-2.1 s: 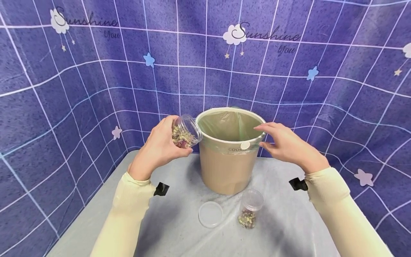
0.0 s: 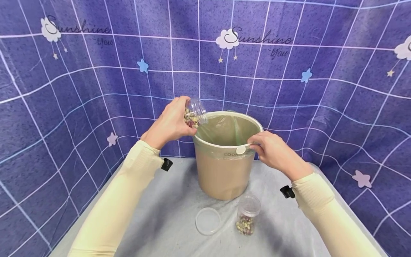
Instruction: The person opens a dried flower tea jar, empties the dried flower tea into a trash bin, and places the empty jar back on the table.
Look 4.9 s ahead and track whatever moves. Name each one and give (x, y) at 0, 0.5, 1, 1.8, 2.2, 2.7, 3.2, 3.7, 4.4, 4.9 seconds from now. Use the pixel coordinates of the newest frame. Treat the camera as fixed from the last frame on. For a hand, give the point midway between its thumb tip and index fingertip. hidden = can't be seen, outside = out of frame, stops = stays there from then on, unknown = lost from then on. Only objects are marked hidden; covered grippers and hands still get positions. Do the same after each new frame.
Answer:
wide clear plastic jar: (195, 114) (200, 110) (201, 109) (206, 111) (207, 111) (211, 112) (216, 115) (220, 119) stops
left hand: (188, 118) (195, 112) (194, 111) (198, 111) (200, 110) (205, 109) (211, 109) (218, 111) stops

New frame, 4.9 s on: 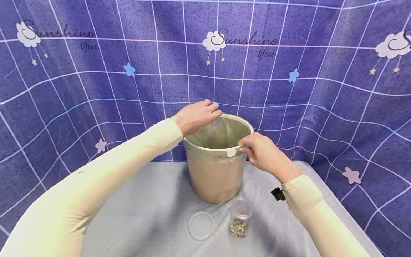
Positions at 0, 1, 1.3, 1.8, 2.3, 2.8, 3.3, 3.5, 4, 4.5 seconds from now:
wide clear plastic jar: (209, 122) (209, 104) (209, 101) (198, 104) (183, 118) (175, 138) (169, 156) (168, 165) (169, 181) (171, 194)
left hand: (204, 115) (201, 103) (201, 104) (196, 108) (185, 122) (175, 138) (170, 158) (169, 166) (169, 182) (169, 197)

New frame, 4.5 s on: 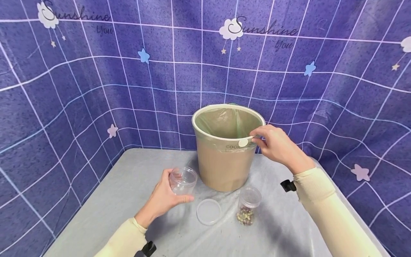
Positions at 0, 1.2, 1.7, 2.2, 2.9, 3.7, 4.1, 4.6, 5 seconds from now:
wide clear plastic jar: (183, 181) (184, 202) (182, 204) (180, 205) stops
left hand: (181, 184) (182, 203) (181, 206) (178, 208) (177, 205) (197, 192) (225, 198) (243, 207) (246, 210)

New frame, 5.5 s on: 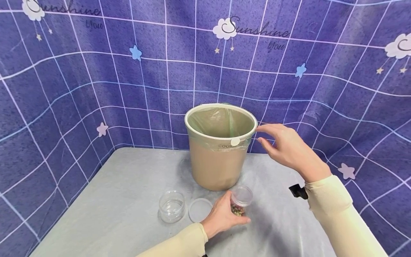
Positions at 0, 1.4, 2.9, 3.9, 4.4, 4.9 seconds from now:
narrow lidded clear jar of dried flower tea: (240, 202) (240, 200) (230, 174) (223, 173) stops
left hand: (239, 208) (237, 212) (220, 179) (212, 176) (211, 179) (212, 180)
right hand: (253, 135) (256, 156) (249, 155) (228, 166) (226, 168) (225, 169)

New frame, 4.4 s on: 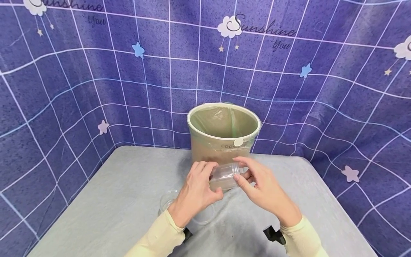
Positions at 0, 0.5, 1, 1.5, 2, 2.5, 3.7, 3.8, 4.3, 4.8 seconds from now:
right hand: (230, 169) (229, 170) (228, 170) (227, 170) (226, 171) (226, 171) (225, 173) (225, 173) (225, 175) (225, 176)

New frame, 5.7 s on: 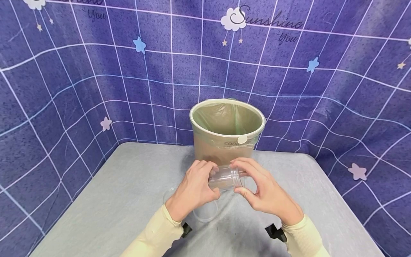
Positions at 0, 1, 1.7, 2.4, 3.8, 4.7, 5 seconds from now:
right hand: (228, 179) (229, 178) (232, 170) (234, 167) (233, 169) stops

